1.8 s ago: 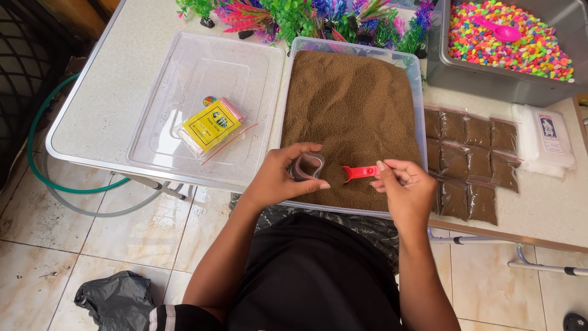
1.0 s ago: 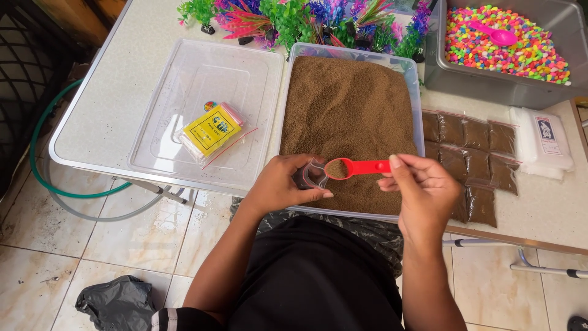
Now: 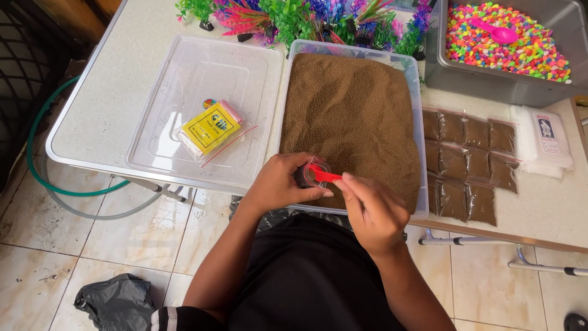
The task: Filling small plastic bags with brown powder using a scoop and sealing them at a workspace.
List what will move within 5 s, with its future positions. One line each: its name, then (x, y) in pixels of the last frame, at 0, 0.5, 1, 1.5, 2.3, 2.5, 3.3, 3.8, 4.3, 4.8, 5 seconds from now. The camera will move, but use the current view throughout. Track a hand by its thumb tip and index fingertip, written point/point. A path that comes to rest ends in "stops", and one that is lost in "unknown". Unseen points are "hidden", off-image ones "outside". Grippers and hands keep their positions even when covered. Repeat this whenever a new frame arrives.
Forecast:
red plastic scoop: (328, 177) (378, 164) (412, 165) (377, 171) (342, 170) (332, 174) (366, 164) (381, 165) (375, 166) (365, 170) (358, 172)
small clear zip bag with brown powder: (312, 175) (305, 172) (302, 164) (310, 168) (311, 170) (310, 172) (296, 164) (261, 162) (282, 171) (305, 169) (310, 172)
left hand: (329, 197)/(322, 164) (317, 167)/(319, 157) (323, 177)/(312, 160) (329, 187)/(318, 161) (330, 192)/(320, 162) (330, 190)/(319, 163) (316, 172)/(309, 159) (231, 144)/(271, 141) (276, 165)/(305, 159) (328, 191)/(314, 167) (332, 198)/(316, 172)
right hand: (341, 181)/(342, 175) (413, 176)/(423, 173) (431, 165)/(435, 163) (403, 164)/(408, 163) (375, 162)/(385, 159) (361, 171)/(369, 167) (389, 177)/(399, 176) (406, 170)/(416, 165) (396, 166)/(404, 162) (385, 166)/(388, 163) (375, 169)/(379, 165)

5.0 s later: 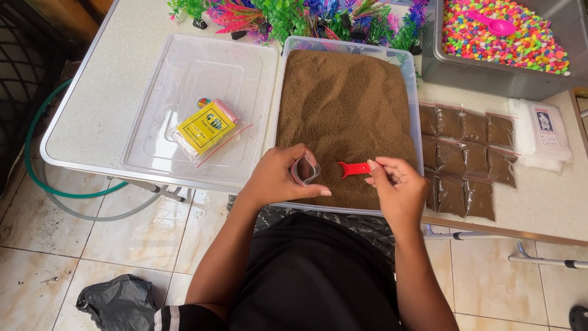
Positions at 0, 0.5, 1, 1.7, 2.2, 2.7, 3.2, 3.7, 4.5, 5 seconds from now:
red plastic scoop: (355, 168) (352, 167) (358, 162) (315, 177) (332, 176) (349, 172) (341, 173) (356, 163) (322, 172) (315, 178)
right hand: (372, 164)/(375, 160) (380, 156)/(384, 155) (398, 151)/(403, 150) (339, 173)/(346, 167) (364, 183)/(372, 184) (368, 165)/(372, 161) (364, 162)/(369, 159) (392, 152)/(398, 149) (353, 167)/(362, 159) (350, 179)/(352, 174)

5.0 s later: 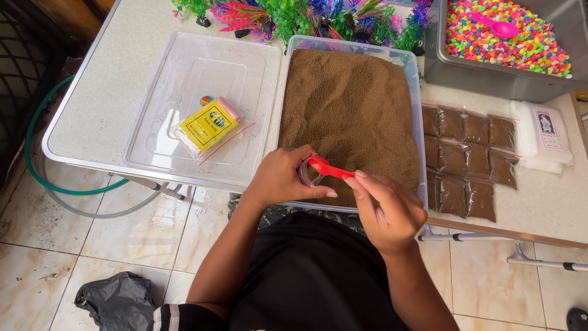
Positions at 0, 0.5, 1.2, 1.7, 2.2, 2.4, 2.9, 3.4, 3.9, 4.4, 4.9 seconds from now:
red plastic scoop: (332, 171) (391, 168) (407, 178) stops
small clear zip bag with brown powder: (311, 172) (273, 167) (320, 164) (340, 161) (333, 157) (330, 156) (332, 156) (331, 157) (330, 163) (324, 163) (338, 158)
left hand: (335, 198)/(316, 168) (260, 174)/(288, 148) (305, 167)/(320, 146) (339, 159)/(336, 149) (328, 143)/(335, 143) (324, 142)/(331, 141) (325, 141)/(332, 141) (325, 142)/(331, 142) (328, 147)/(329, 150) (322, 138)/(332, 142) (346, 182)/(347, 148)
right hand: (355, 177)/(357, 173) (418, 165)/(428, 162) (397, 169)/(412, 165) (352, 152)/(353, 152) (348, 164)/(358, 176) (350, 160)/(363, 168) (339, 166)/(370, 130) (348, 158)/(381, 126) (340, 159)/(342, 149) (334, 160)/(334, 153) (362, 152)/(355, 149)

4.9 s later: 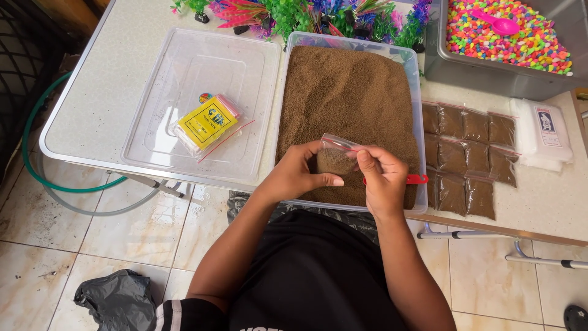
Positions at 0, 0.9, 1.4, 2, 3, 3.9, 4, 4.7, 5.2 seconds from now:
left hand: (345, 181)/(347, 146) (343, 186)/(339, 147) (346, 176)/(345, 143) (340, 181)/(344, 154) (342, 160)/(348, 152) (335, 155)/(339, 153) stops
right hand: (362, 150)/(355, 147) (362, 150)/(359, 146) (353, 153)/(352, 149) (352, 154)/(354, 147) (353, 153)/(354, 151) (347, 155)/(345, 151) (346, 157)/(345, 151) (353, 152)/(350, 147) (346, 154)/(346, 153)

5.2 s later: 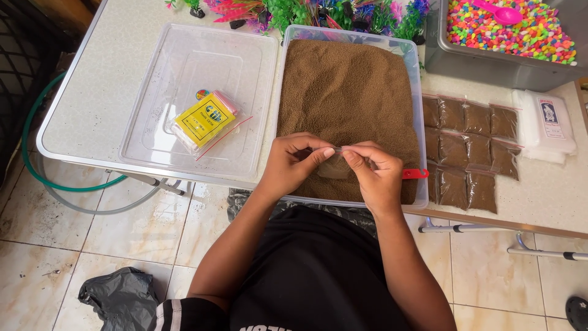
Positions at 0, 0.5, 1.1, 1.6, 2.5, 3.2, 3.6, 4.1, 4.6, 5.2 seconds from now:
small clear zip bag with brown powder: (335, 163) (337, 162) (333, 163) (333, 162) (335, 163) (333, 166) (342, 162) (347, 162) (347, 142) (347, 139)
left hand: (332, 150)/(334, 147) (331, 152)/(339, 147) (341, 178)/(324, 115) (339, 189)/(299, 100) (337, 164)/(326, 115) (333, 158)/(331, 127) (346, 185)/(346, 135) (345, 185)/(350, 154) (352, 171)/(342, 156) (340, 153)/(339, 145)
right hand: (344, 149)/(344, 148) (347, 149)/(344, 148) (345, 151)/(341, 153) (347, 151)/(343, 153) (348, 150)/(345, 152) (342, 156)/(344, 157) (360, 151)/(360, 148) (360, 150)/(360, 143) (344, 154)/(348, 153) (344, 155)/(348, 148)

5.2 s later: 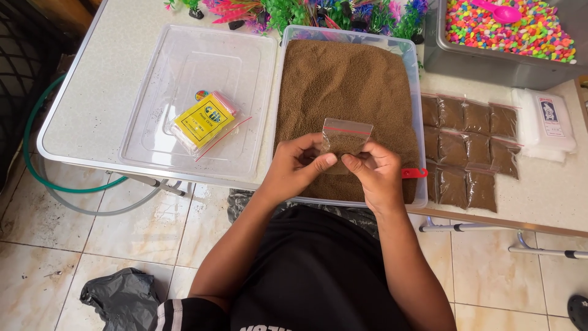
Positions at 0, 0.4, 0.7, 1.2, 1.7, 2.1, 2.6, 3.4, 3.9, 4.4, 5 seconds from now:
small clear zip bag with brown powder: (345, 139) (339, 140) (405, 144) (516, 194) (507, 186) (506, 195) stops
left hand: (339, 153)/(338, 145) (332, 148)/(333, 140) (321, 146)/(320, 125) (324, 150)/(322, 126) (320, 150)/(319, 128) (311, 145)/(313, 130) (296, 145)/(301, 137) (214, 159)/(225, 150) (210, 151)/(217, 155) (200, 147)/(209, 126) (207, 136)/(209, 134)
right hand: (344, 154)/(347, 148) (336, 157)/(343, 152) (402, 163)/(415, 160) (527, 201)/(538, 193) (497, 197)/(500, 182) (494, 195)/(501, 180) (493, 194)/(502, 182) (449, 185)/(463, 168) (377, 177)/(389, 152) stops

